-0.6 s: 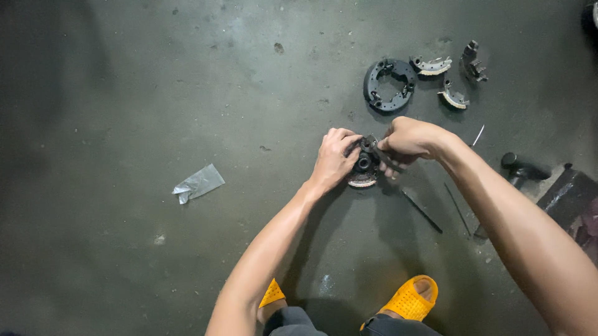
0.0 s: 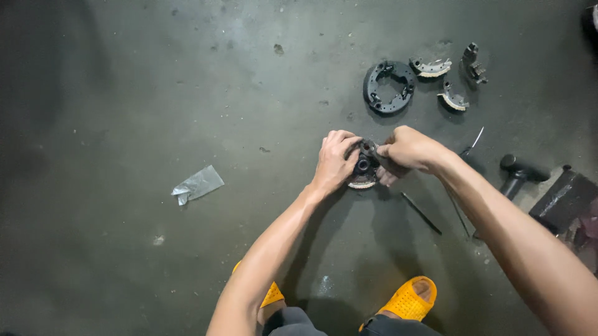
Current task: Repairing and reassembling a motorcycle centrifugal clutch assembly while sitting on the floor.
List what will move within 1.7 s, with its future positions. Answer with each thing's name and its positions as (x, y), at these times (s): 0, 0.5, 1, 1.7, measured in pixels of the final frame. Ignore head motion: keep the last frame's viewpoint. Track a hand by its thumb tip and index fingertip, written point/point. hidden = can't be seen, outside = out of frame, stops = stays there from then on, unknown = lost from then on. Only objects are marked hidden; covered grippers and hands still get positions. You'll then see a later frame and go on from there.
metal pliers: (386, 161) (383, 160) (384, 156) (387, 146)
left hand: (358, 150)/(363, 141) (357, 151)/(362, 141) (356, 150)/(361, 140) (369, 171)/(347, 129)
right hand: (375, 153)/(380, 164) (380, 145)/(382, 160) (380, 142)/(384, 156) (381, 135)/(385, 152)

